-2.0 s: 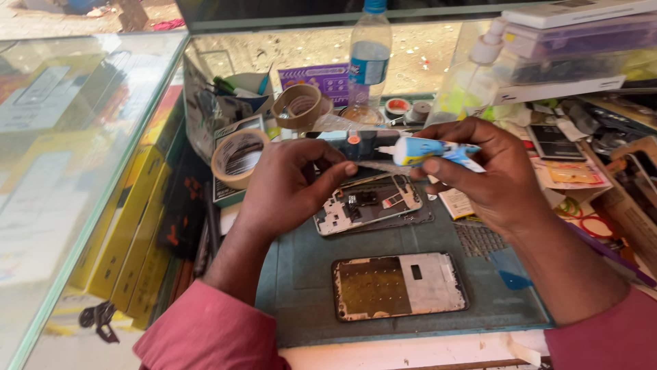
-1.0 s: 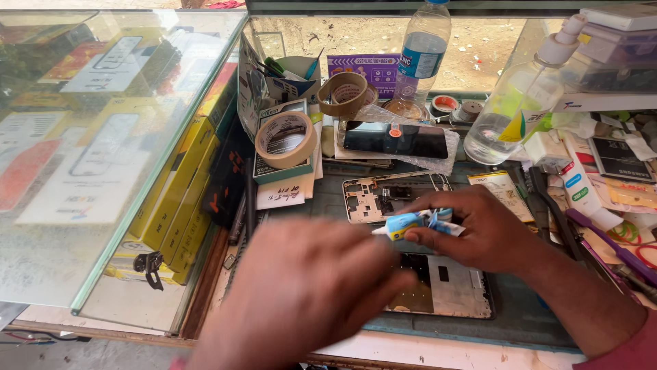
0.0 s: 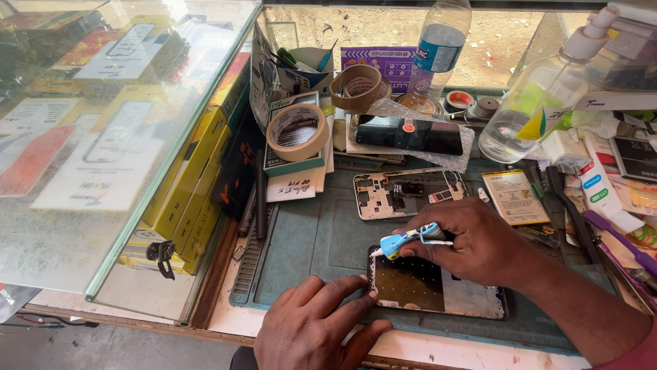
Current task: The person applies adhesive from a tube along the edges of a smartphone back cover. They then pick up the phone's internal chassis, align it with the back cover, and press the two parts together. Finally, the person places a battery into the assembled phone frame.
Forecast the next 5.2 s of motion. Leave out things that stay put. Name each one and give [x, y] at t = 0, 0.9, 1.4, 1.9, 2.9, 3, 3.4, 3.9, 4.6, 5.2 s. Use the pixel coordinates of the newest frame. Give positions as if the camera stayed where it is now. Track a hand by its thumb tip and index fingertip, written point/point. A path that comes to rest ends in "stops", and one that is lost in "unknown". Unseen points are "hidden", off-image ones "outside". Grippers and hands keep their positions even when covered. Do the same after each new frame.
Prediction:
right hand: [409, 254]/[401, 236] [408, 251]/[403, 237] [407, 250]/[403, 237] [409, 252]/[405, 239] [408, 250]/[410, 230] [407, 247]/[413, 223] [406, 252]/[408, 230] [406, 253]/[408, 231] [410, 249]/[419, 223] [406, 257]/[407, 234]

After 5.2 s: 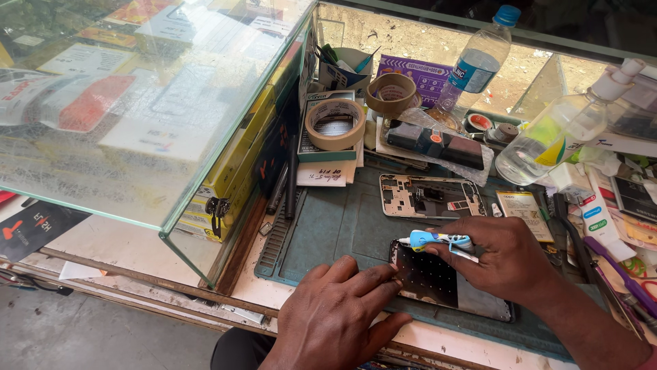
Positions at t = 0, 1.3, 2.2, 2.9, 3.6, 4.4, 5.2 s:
blue and white adhesive tube: [437, 241] [443, 246] [446, 247] [452, 248] [450, 249] [460, 252] [471, 255]
right hand: [435, 255]/[438, 234] [443, 262]/[450, 242] [447, 262]/[453, 241] [452, 263]/[458, 244] [451, 263]/[458, 243] [458, 268]/[464, 246] [465, 268]/[473, 252]

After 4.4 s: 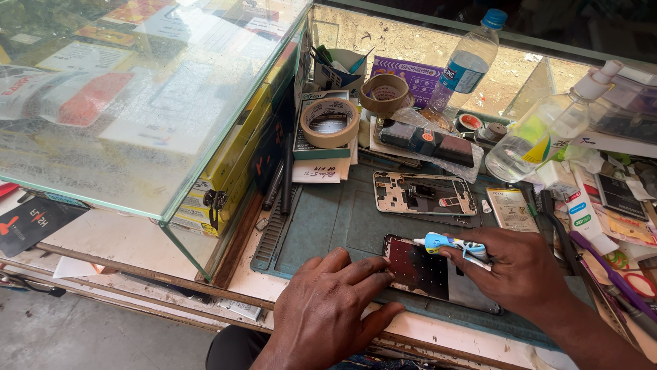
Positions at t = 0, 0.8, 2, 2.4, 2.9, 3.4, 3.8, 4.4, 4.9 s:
blue and white adhesive tube: [452, 245] [463, 248] [480, 253] [488, 256] [499, 258] [510, 261] [515, 263] [524, 266] [530, 269]
right hand: [450, 260]/[456, 239] [456, 260]/[465, 245] [472, 264]/[484, 248] [479, 266]/[492, 247] [492, 270]/[502, 252] [504, 270]/[514, 260] [514, 273]/[516, 256] [522, 275]/[523, 262] [526, 278]/[528, 273]

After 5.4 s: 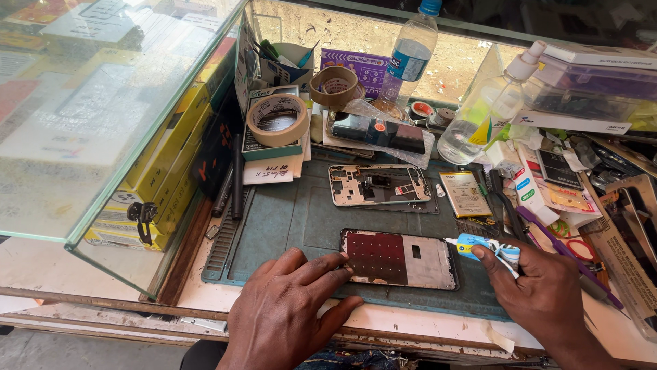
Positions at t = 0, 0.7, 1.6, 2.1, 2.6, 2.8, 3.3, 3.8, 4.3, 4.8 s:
blue and white adhesive tube: [486, 249] [503, 253] [488, 256] [486, 257] [474, 261] [473, 262] [475, 256] [454, 245] [474, 265] [486, 279]
left hand: [356, 302]/[347, 271] [356, 305]/[349, 270] [427, 364]/[413, 269] [427, 363]/[412, 269] [422, 358]/[411, 267] [414, 354]/[408, 267] [412, 355]/[404, 269] [420, 359]/[407, 261] [430, 369]/[424, 270] [437, 368]/[431, 270]
right hand: [477, 253]/[484, 246] [496, 256]/[497, 253] [481, 259]/[490, 246] [480, 262]/[490, 249] [471, 270]/[485, 259] [469, 271]/[493, 277] [472, 268]/[503, 273] [457, 262]/[480, 249] [477, 282]/[492, 263] [497, 301]/[502, 270]

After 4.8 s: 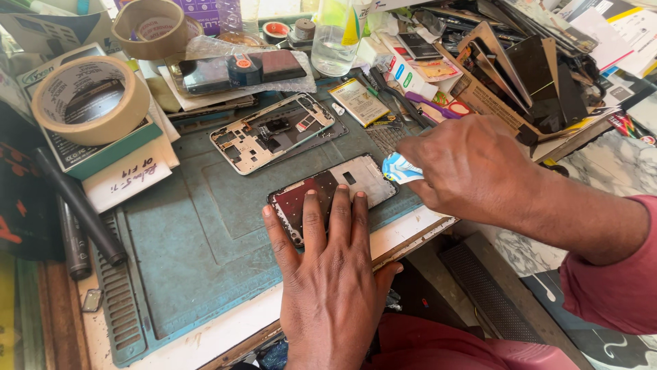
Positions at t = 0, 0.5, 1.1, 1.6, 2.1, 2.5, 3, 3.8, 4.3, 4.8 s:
blue and white adhesive tube: [401, 169] [406, 173] [409, 174] [425, 146] [379, 166] [344, 205] [331, 213] [331, 219] [336, 220] [329, 219]
left hand: [398, 270]/[354, 186] [397, 271]/[356, 188] [399, 271]/[356, 188] [397, 277]/[359, 189] [318, 284]/[279, 257] [299, 276]/[275, 248] [290, 273]/[282, 243] stops
right hand: [419, 182]/[411, 153] [421, 187]/[413, 156] [424, 186]/[423, 159] [425, 161]/[442, 153] [382, 185]/[371, 174] [351, 219]/[339, 193] [339, 226]/[327, 207] [342, 231]/[328, 213] [340, 234]/[329, 217] [337, 233]/[325, 214]

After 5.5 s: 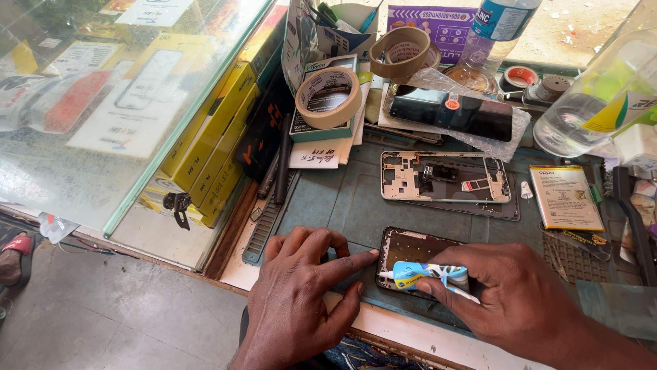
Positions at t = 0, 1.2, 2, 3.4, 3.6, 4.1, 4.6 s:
left hand: [356, 286]/[371, 256] [355, 287]/[368, 255] [352, 289]/[369, 236] stops
right hand: [425, 290]/[426, 268] [426, 293]/[429, 273] [424, 294]/[431, 272] [426, 290]/[434, 266] [423, 287]/[430, 264] [426, 291]/[432, 271] [430, 291]/[440, 266]

